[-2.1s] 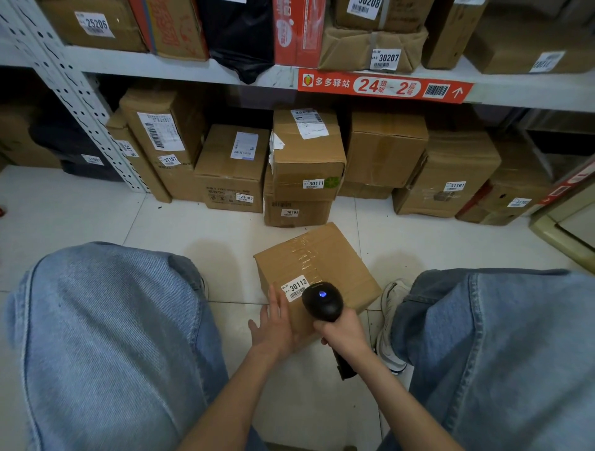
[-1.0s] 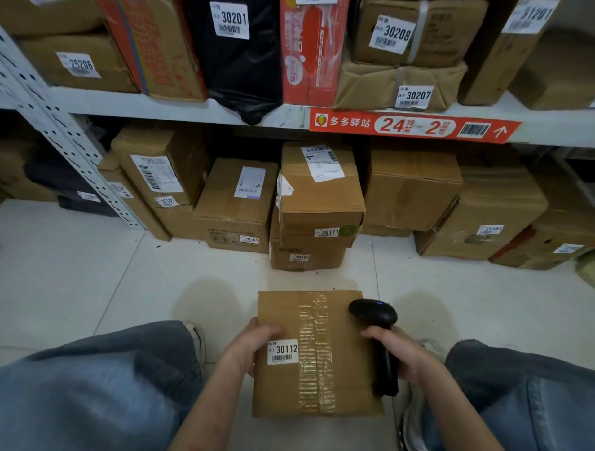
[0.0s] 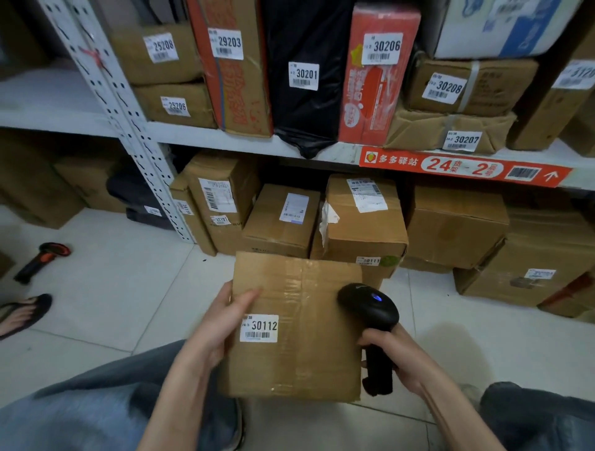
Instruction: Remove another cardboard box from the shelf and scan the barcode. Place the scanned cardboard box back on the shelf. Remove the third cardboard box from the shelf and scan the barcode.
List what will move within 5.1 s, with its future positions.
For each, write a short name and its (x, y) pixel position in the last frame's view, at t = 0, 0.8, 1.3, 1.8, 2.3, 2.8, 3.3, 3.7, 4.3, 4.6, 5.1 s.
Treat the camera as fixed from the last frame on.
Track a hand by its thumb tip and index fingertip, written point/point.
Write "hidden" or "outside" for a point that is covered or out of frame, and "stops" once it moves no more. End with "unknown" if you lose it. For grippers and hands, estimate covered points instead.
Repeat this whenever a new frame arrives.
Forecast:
square cardboard box labeled 30112: (294, 327) (276, 224) (273, 208) (277, 205) (271, 205) stops
long printed cardboard box labeled 30113: (456, 226) (456, 226) (456, 226) (456, 226) (456, 226) (454, 224) (452, 226) (466, 242) (451, 366) (390, 411) (370, 385)
black handheld barcode scanner: (373, 327) (325, 240) (311, 226) (382, 232) (520, 248) (523, 236) (517, 235) (549, 263) outside (506, 401) (462, 365)
left hand: (259, 284)/(255, 278) (216, 197)/(233, 198) (250, 205)/(225, 201) (264, 192)/(232, 178) (389, 207)/(369, 189) (432, 204)/(408, 200) (444, 223)/(411, 209) (458, 249)/(424, 228) (434, 291)/(416, 285) (355, 339)/(351, 333) (328, 341)/(311, 324)
right hand: (353, 340)/(355, 318) (304, 251)/(310, 248) (298, 237)/(301, 231) (361, 235)/(368, 224) (498, 244)/(503, 241) (503, 233)/(509, 234) (498, 232)/(501, 231) (529, 260)/(530, 254) (578, 358)/(566, 349) (486, 396)/(489, 397) (445, 362)/(444, 360)

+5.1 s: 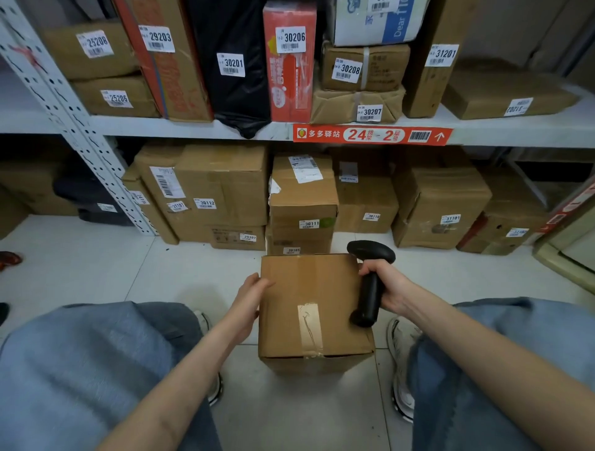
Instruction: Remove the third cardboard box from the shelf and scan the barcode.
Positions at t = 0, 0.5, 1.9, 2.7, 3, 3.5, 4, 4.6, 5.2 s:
long printed cardboard box labeled 30113: (314, 312) (316, 309) (302, 330) (309, 341) (310, 341) (319, 343) (322, 343) (319, 342) (292, 342)
black handheld barcode scanner: (370, 274) (373, 289) (365, 307) (360, 329) (360, 333) (368, 344) (370, 342) (379, 340) (364, 334)
left hand: (274, 277)/(262, 272) (293, 322)/(260, 284) (286, 300)/(260, 276) (294, 331)/(275, 318) (293, 347)/(281, 328) (291, 372)/(290, 344) (298, 379)/(291, 331) (301, 373)/(282, 335) (275, 343)/(250, 328)
right hand: (359, 276)/(357, 273) (359, 292)/(357, 290) (351, 313)/(346, 298) (349, 334)/(347, 330) (348, 337)/(348, 334) (355, 349)/(355, 342) (356, 346)/(358, 340) (366, 343)/(363, 337) (353, 337)/(348, 332)

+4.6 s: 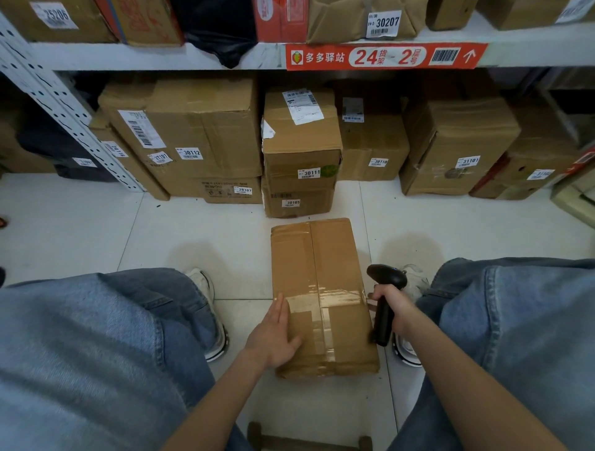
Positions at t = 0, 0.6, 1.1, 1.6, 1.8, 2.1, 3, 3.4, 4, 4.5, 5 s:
long printed cardboard box labeled 30113: (322, 298) (294, 299) (281, 299) (302, 293) (311, 295) (316, 294) (318, 294) (316, 294) (313, 294) (299, 295) (285, 297)
black handheld barcode scanner: (385, 296) (369, 291) (344, 308) (359, 300) (364, 301) (369, 299) (372, 298) (373, 297) (374, 297) (381, 291) (361, 302)
left hand: (304, 330)/(283, 293) (276, 302)/(249, 287) (260, 282)/(236, 281) (265, 280)/(261, 274) (268, 282)/(272, 279) (278, 285)/(280, 277) (300, 311)/(293, 283) (295, 316)/(277, 283) (293, 313)/(273, 284) (287, 305)/(267, 292) (266, 285)/(243, 277)
right hand: (371, 299)/(368, 293) (357, 294)/(353, 288) (330, 312)/(328, 308) (345, 304)/(344, 298) (350, 305)/(348, 298) (355, 303)/(352, 297) (356, 301)/(356, 295) (357, 299)/(358, 295) (357, 300)/(355, 294) (367, 291)/(362, 287) (347, 307)/(346, 302)

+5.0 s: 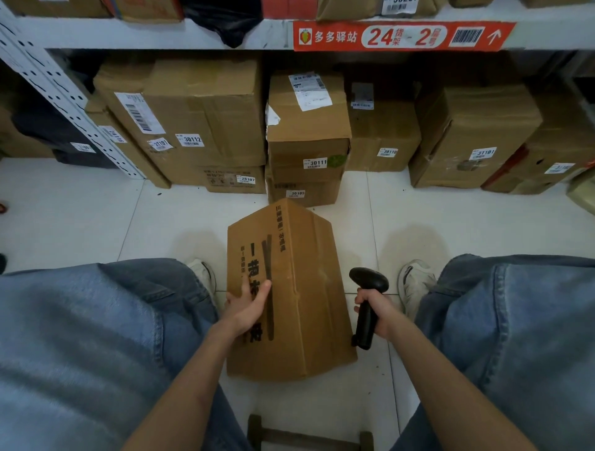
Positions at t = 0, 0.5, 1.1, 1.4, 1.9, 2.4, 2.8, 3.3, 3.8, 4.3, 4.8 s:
long printed cardboard box labeled 30113: (288, 292) (286, 293) (307, 287) (308, 287) (311, 288) (312, 287) (310, 288) (309, 288) (307, 287) (304, 285) (287, 284)
black handheld barcode scanner: (367, 299) (357, 309) (377, 310) (375, 311) (379, 307) (376, 307) (375, 305) (373, 304) (372, 303) (376, 298) (373, 298)
left hand: (269, 280)/(246, 270) (273, 283)/(240, 269) (280, 278)/(275, 263) (277, 289)/(271, 268) (281, 295)/(275, 281) (282, 306)/(272, 284) (290, 320)/(273, 277) (293, 322)/(279, 279) (294, 314)/(264, 280) (294, 301)/(258, 277) (284, 295)/(256, 271)
right hand: (353, 304)/(351, 298) (342, 313)/(340, 308) (363, 315)/(360, 309) (360, 316)/(357, 309) (364, 312)/(360, 305) (362, 311)/(358, 303) (362, 311)/(359, 302) (357, 310)/(354, 301) (357, 306)/(354, 299) (360, 300)/(358, 292) (358, 301)/(356, 294)

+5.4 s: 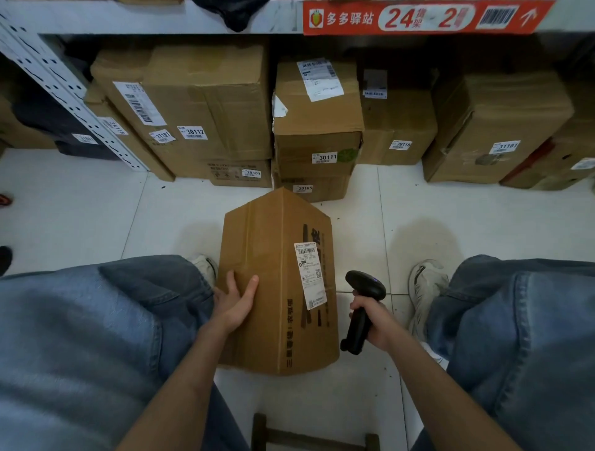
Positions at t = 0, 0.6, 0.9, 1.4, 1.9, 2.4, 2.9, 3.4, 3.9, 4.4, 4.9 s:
long printed cardboard box labeled 30113: (279, 284) (295, 282) (305, 281) (316, 291) (317, 295) (317, 295) (315, 294) (315, 294) (295, 293) (280, 293) (281, 292)
black handheld barcode scanner: (363, 303) (365, 310) (376, 309) (381, 309) (380, 311) (381, 311) (382, 312) (394, 306) (390, 306) (368, 310) (360, 314)
left hand: (259, 273)/(232, 267) (273, 272)/(248, 265) (280, 272)/(270, 265) (280, 282)/(279, 271) (295, 317)/(283, 281) (298, 329)/(279, 282) (305, 326)/(277, 283) (308, 324)/(277, 283) (284, 315)/(253, 289) (250, 277)/(236, 277) (255, 273)/(232, 274)
right hand: (346, 308)/(346, 301) (350, 316)/(348, 311) (360, 315)/(356, 309) (366, 316)/(365, 310) (364, 317)/(362, 310) (366, 318)/(363, 309) (367, 318)/(363, 306) (377, 311)/(375, 298) (374, 312)/(372, 301) (352, 315)/(353, 310) (346, 320)/(341, 310)

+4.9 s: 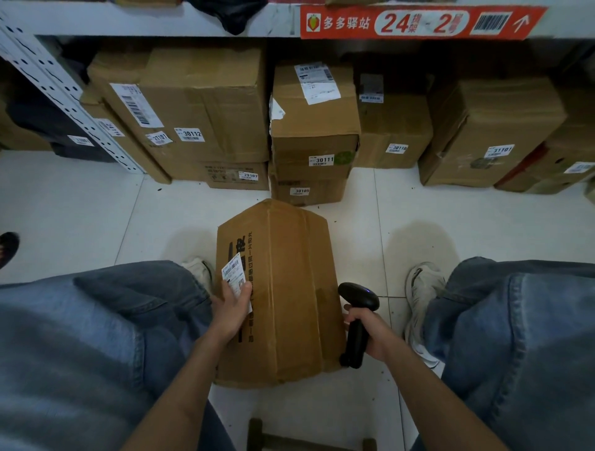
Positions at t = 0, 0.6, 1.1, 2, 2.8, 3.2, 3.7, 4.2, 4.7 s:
long printed cardboard box labeled 30113: (277, 294) (305, 294) (302, 301) (302, 303) (302, 298) (302, 294) (310, 297) (311, 255) (299, 233)
black handheld barcode scanner: (357, 316) (381, 318) (373, 323) (370, 338) (382, 325) (396, 286) (407, 251) (403, 245) (387, 239)
left hand: (252, 275)/(228, 276) (262, 277)/(256, 270) (265, 285)/(263, 294) (276, 324)/(254, 325) (272, 290)/(246, 305) (232, 261)/(220, 275) (231, 250)/(232, 250) (248, 232)/(244, 219) (265, 234)/(237, 216)
right hand: (342, 323)/(338, 312) (367, 325)/(362, 312) (360, 333)/(352, 320) (354, 345)/(354, 337) (370, 331)/(361, 321) (383, 295)/(366, 284) (392, 261)/(376, 244) (384, 260)/(376, 239) (369, 252)/(373, 246)

